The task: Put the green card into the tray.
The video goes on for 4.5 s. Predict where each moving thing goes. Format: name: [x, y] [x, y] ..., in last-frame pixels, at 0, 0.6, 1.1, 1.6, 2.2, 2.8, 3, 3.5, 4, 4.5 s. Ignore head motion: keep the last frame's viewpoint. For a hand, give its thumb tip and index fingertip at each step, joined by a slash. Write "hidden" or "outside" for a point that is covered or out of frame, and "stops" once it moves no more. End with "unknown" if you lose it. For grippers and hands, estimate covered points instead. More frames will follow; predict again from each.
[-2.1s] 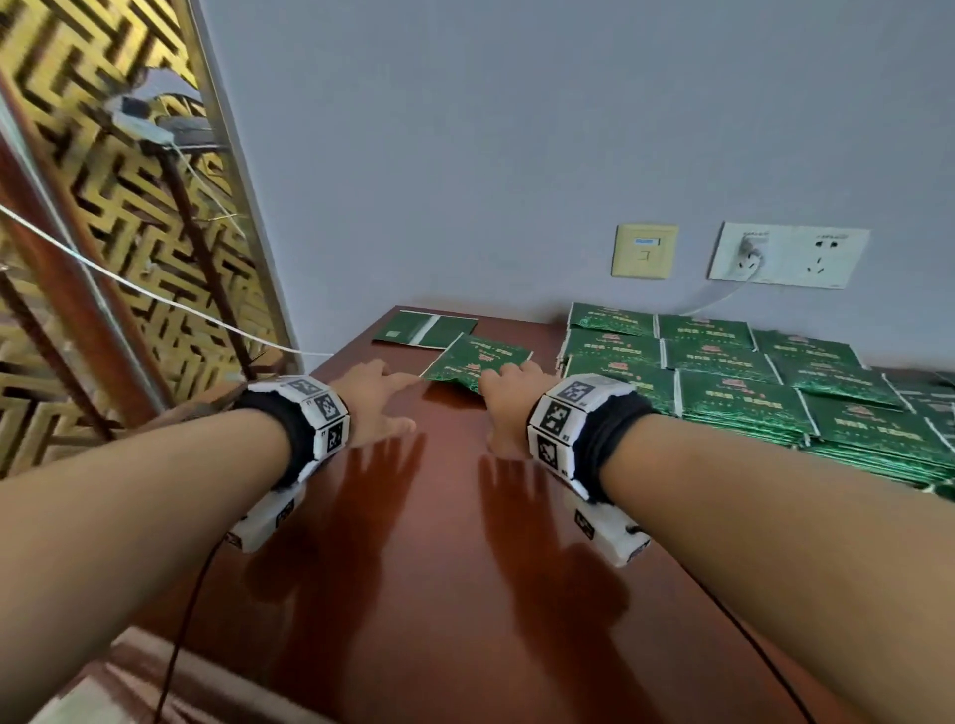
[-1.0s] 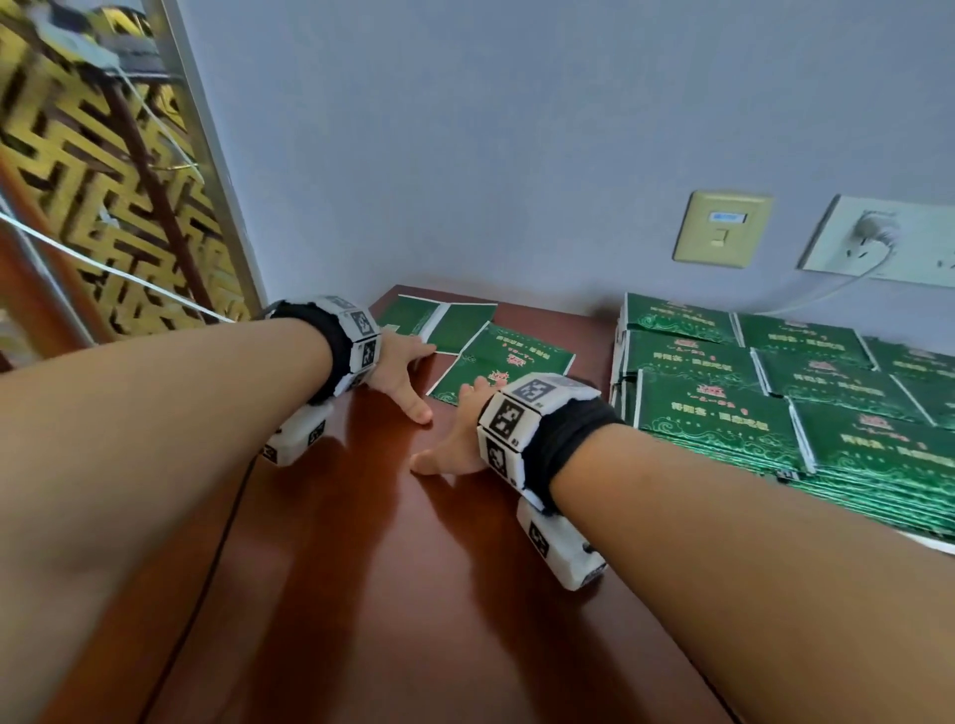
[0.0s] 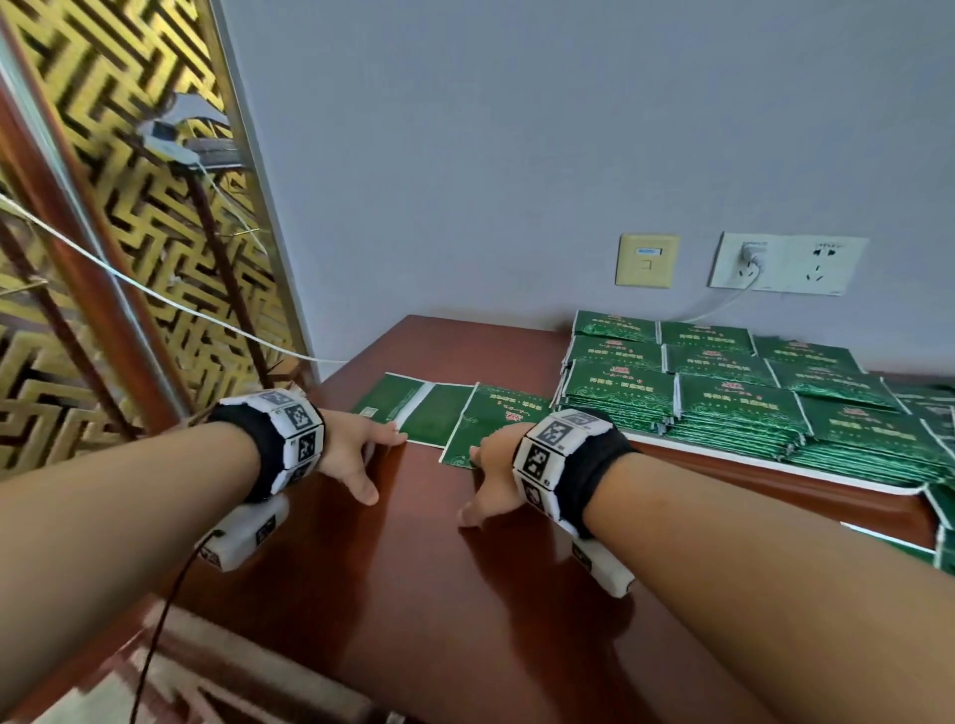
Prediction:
green card: [413, 408] [403, 469] [413, 467] [418, 477] [440, 474] [510, 440] [566, 424] [739, 375] [861, 355] [844, 367]
green card: [492, 421] [519, 507] [515, 503] [547, 474] [544, 503] [610, 463] [652, 440] [857, 374] [944, 328] [837, 317]
left hand: [374, 499]/[400, 433] [380, 466]/[374, 445] [400, 484]/[359, 446] [422, 464]/[412, 443] [444, 523]/[413, 451] [500, 494]/[490, 425] [563, 479]/[554, 406] [735, 429]/[726, 341] [858, 396]/[843, 330] [825, 408]/[822, 359]
right hand: [460, 524]/[492, 481] [500, 520]/[491, 458] [495, 550]/[496, 443] [535, 481]/[529, 454] [538, 553]/[556, 470] [623, 524]/[618, 434] [662, 501]/[662, 410] [859, 434]/[871, 356] [924, 366]/outside [845, 350]/[852, 317]

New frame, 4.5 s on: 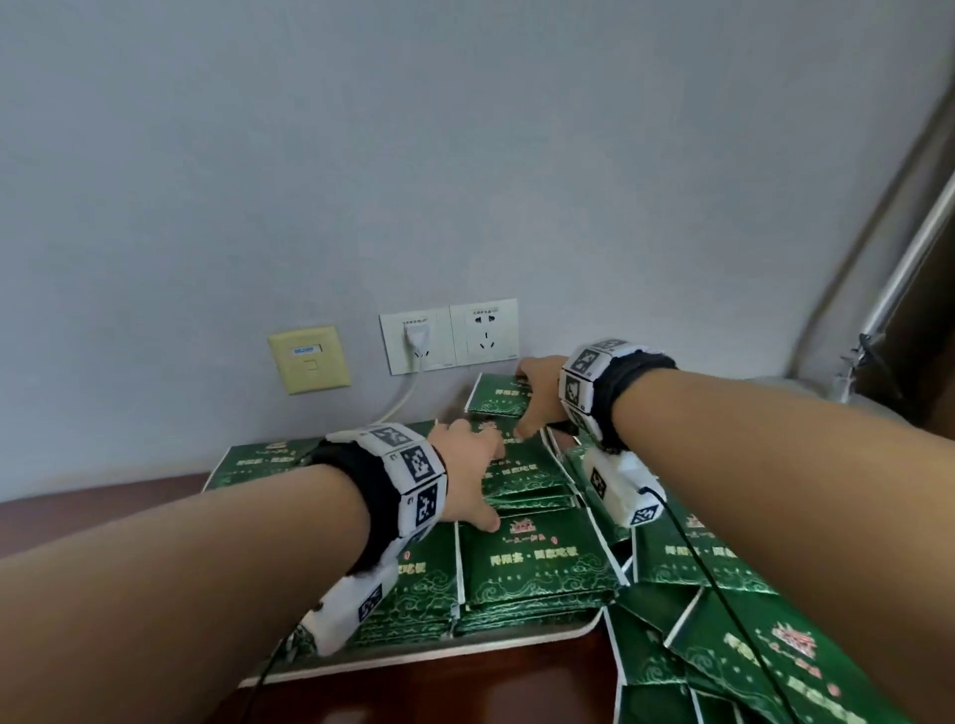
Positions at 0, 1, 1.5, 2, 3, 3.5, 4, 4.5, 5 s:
green card: [515, 460] [502, 483] stops
green card: [503, 396] [492, 434] stops
left hand: [500, 526]/[499, 450] [501, 545]/[489, 474] outside outside outside outside outside outside outside
right hand: [515, 436]/[523, 387] [542, 465]/[505, 432] outside/[558, 660] outside outside outside outside outside outside

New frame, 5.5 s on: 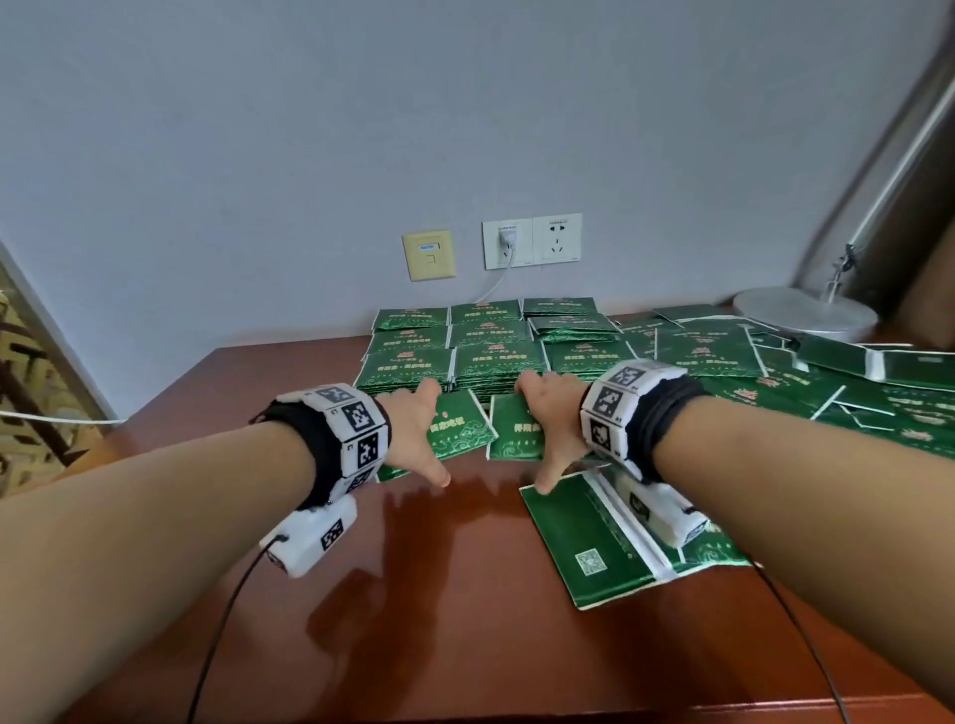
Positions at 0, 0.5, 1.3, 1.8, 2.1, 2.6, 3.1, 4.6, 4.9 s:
green card: [445, 428] [507, 341] [513, 348] [499, 351] stops
green card: [528, 428] [596, 342] [583, 350] stops
green card: [627, 533] [627, 533] [627, 533] [627, 533] [608, 526] [570, 503] [504, 473] [457, 470] [455, 470]
green card: hidden [699, 511] [699, 511] [699, 511] [699, 511] [708, 513] [595, 485] [630, 485] [630, 485]
left hand: [452, 488]/[435, 398] [504, 390]/[500, 318] [518, 382]/[529, 341] [541, 406]/[540, 397] [594, 498]/[559, 460] [555, 486]/[511, 463] [494, 431]/[459, 388] [473, 512]/[454, 432] [474, 510]/[453, 432]
right hand: [533, 498]/[526, 404] [607, 389]/[599, 318] [595, 373]/[580, 338] [597, 400]/[595, 353] [672, 523]/[660, 445] [649, 533]/[625, 421] [549, 497]/[540, 440] [542, 493]/[557, 438] [544, 491]/[557, 448]

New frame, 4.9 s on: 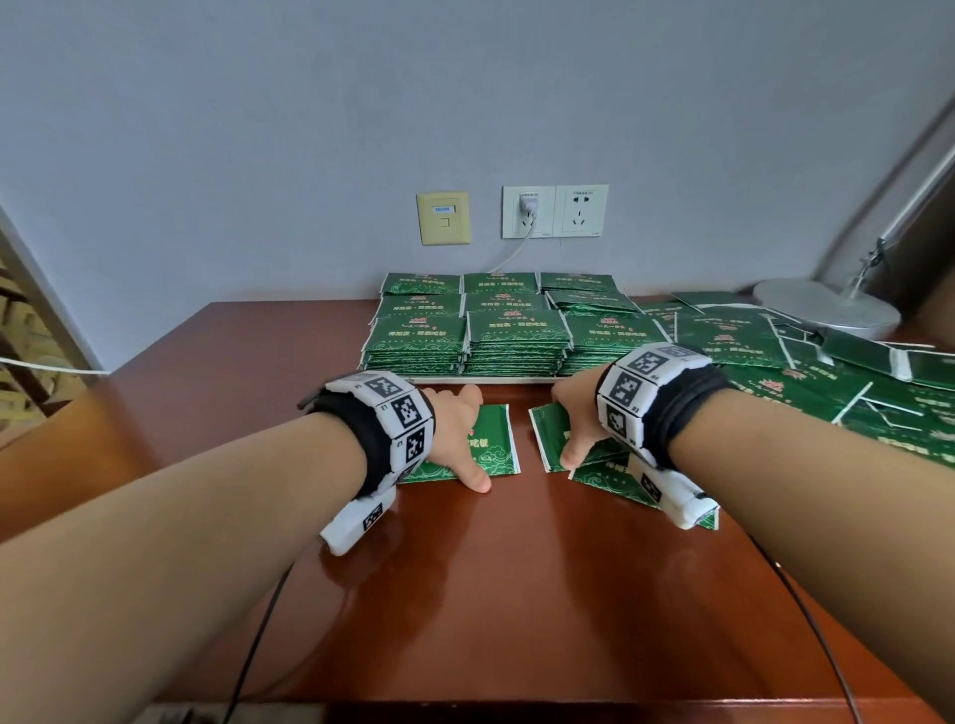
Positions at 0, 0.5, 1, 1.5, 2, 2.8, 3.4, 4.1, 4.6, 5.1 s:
green card: [472, 443] [461, 380] [443, 330] [430, 329] [420, 326] stops
green card: [567, 437] [582, 403] [611, 322] stops
green card: [624, 478] [624, 478] [624, 478] [624, 478] [624, 478] [659, 457] [597, 451] [457, 466] [431, 456] [416, 449]
green card: hidden hidden hidden hidden hidden [778, 454] [754, 457] [550, 430] [541, 428] [539, 429]
left hand: [487, 485]/[467, 404] [464, 431]/[461, 347] [447, 373]/[450, 302] [434, 371]/[447, 306] [467, 369]/[474, 293] [674, 477]/[678, 421] [607, 473]/[615, 418] [451, 521]/[458, 405] [419, 491]/[420, 424] [424, 460]/[422, 393]
right hand: [561, 471]/[574, 427] [589, 465]/[580, 375] [607, 365]/[608, 296] [589, 361]/[595, 301] [592, 360]/[603, 304] [816, 494]/[744, 439] [697, 448]/[703, 435] [506, 424]/[523, 406] [532, 470]/[536, 398] [540, 471]/[530, 397]

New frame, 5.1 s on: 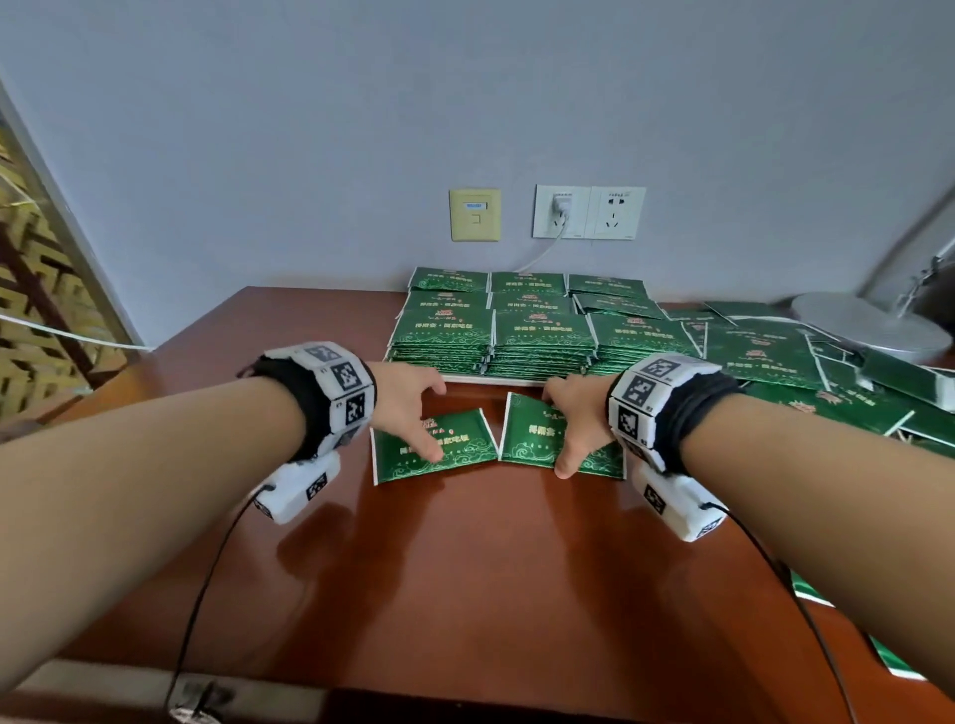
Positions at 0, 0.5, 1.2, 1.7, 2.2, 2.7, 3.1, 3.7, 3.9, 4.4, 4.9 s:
green card: [434, 446] [435, 453] [442, 270] [445, 298] stops
green card: [558, 436] [556, 411] [544, 278] [527, 298] stops
green card: [809, 590] [809, 590] [809, 590] [809, 590] [809, 590] [809, 590] [809, 590] [798, 549] [737, 527] [577, 500] [500, 480]
green card: hidden hidden hidden hidden hidden outside outside [951, 582] [903, 573] [706, 522] [589, 474]
green card: hidden hidden hidden hidden hidden [753, 452] [753, 452] [753, 452] [724, 447] [590, 435] [503, 415]
left hand: [442, 459]/[443, 392] [441, 495]/[444, 417] [436, 302]/[451, 245] [447, 306]/[471, 280] [448, 294]/[474, 272] [631, 373]/[649, 363] [806, 529]/[856, 521] [745, 515]/[808, 521] [685, 513]/[736, 512] [529, 491]/[562, 492] [468, 477]/[436, 480]
right hand: [556, 478]/[550, 402] [556, 468]/[544, 380] [552, 320]/[546, 266] [530, 309]/[519, 275] [539, 300]/[528, 273] [694, 385]/[675, 342] [871, 533]/[837, 452] [854, 542]/[848, 500] [812, 515]/[831, 486] [646, 460]/[673, 436] [555, 493]/[592, 422]

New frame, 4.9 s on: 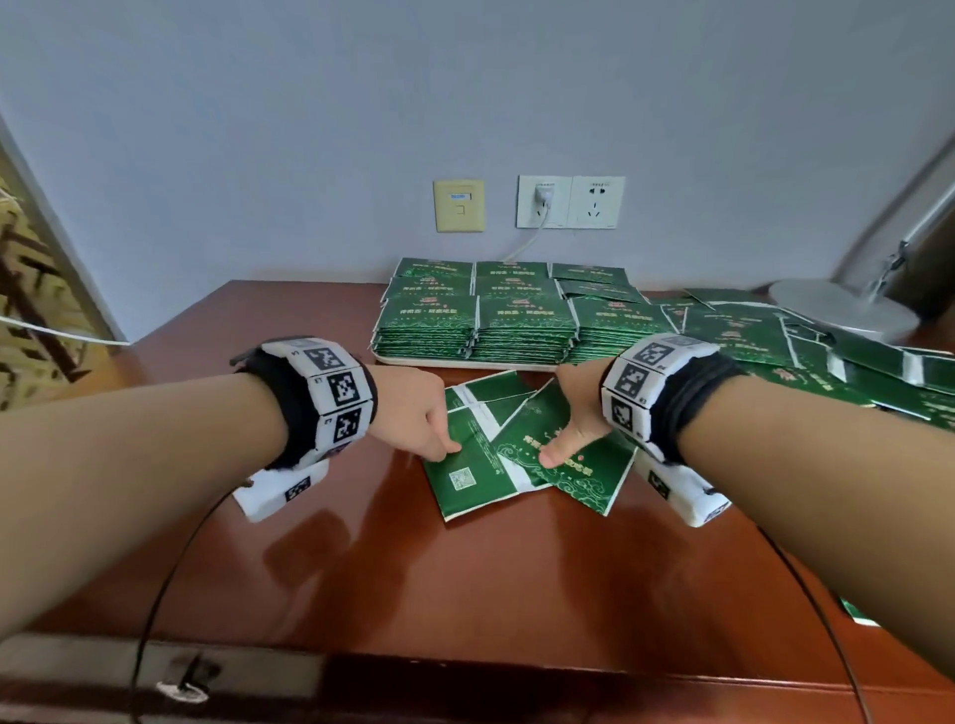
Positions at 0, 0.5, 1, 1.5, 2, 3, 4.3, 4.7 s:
green card: [485, 460] [487, 478] [487, 481] [466, 450] [458, 413] [460, 410] [439, 262] [440, 263]
green card: [570, 446] [600, 437] [605, 435] [609, 414] [594, 399] [569, 393] [515, 265] [514, 266]
green card: [485, 390] [460, 404] [405, 470] stops
left hand: [452, 454]/[421, 457] [476, 469]/[442, 485] [518, 450]/[540, 401] [503, 394]/[495, 358] [451, 361]/[445, 357] [463, 461]/[478, 375] [445, 277]/[462, 246] [446, 268]/[462, 245]
right hand: [538, 468]/[574, 401] [594, 478]/[601, 424] [594, 471]/[594, 427] [590, 438]/[598, 403] [593, 385]/[571, 357] [561, 445]/[561, 361] [510, 277]/[497, 245] [510, 269]/[492, 249]

